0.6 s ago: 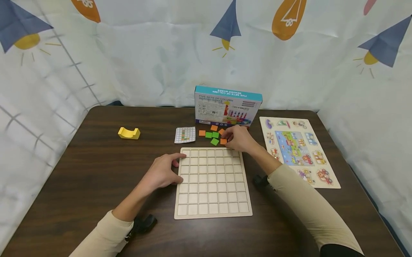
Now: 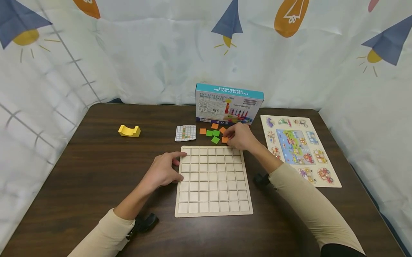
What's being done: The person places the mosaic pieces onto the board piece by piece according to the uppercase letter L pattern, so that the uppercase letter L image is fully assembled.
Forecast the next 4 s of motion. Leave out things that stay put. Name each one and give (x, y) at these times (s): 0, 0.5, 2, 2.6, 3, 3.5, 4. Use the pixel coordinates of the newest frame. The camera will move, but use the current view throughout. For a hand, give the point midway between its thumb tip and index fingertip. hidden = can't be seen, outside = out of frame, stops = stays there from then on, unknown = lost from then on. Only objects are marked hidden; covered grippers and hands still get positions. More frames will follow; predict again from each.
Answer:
orange square mosaic tile: (225, 140) (223, 141) (204, 159) stops
right hand: (219, 141) (218, 142) (198, 162) (197, 161) (197, 161) (199, 159) (205, 150)

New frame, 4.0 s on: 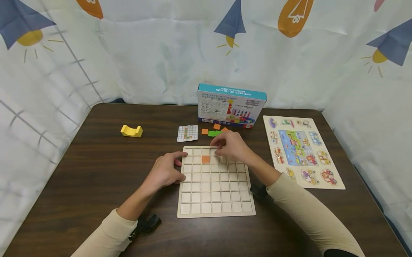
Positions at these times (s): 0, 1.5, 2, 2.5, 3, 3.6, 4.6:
green square mosaic tile: hidden (217, 141) (218, 141) (218, 141) (219, 142) (217, 145) (213, 151)
right hand: (207, 151) (211, 142) (212, 142) (213, 142) (212, 143) (210, 146) (208, 153)

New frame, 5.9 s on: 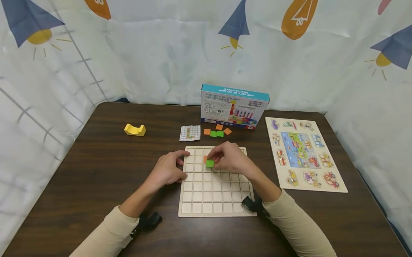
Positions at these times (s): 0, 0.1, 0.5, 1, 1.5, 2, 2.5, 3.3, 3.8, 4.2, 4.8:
right hand: (205, 166) (204, 167) (203, 171) (203, 171) (203, 170) (202, 171) (205, 163) (220, 137) (222, 135) stops

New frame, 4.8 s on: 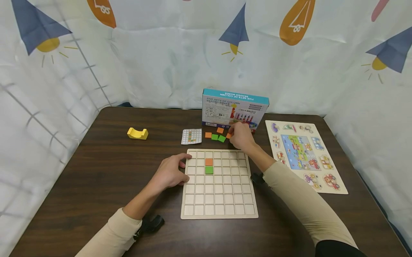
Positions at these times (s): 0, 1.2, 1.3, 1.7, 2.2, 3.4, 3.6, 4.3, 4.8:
orange square mosaic tile: (229, 136) (230, 141) (230, 142) (227, 146) (220, 155) (211, 171) (210, 174) (209, 178) (209, 178)
right hand: (225, 137) (225, 143) (225, 144) (222, 148) (215, 158) (205, 175) (205, 177) (204, 180) (204, 181)

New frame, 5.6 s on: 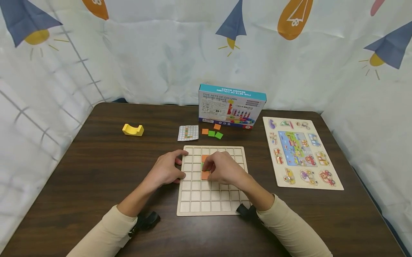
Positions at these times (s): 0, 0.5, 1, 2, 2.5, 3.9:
right hand: (200, 178) (206, 165) (213, 146) (213, 137) stops

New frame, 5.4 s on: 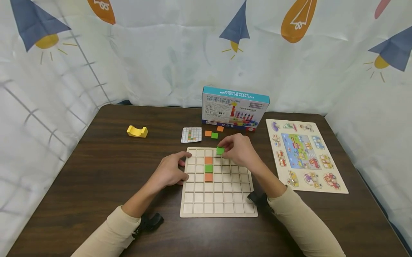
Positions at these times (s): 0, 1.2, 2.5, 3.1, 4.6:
green square mosaic tile: (220, 151) (215, 168) (211, 182) (209, 187) (209, 187)
right hand: (215, 154) (210, 171) (206, 186) (204, 190) (204, 184)

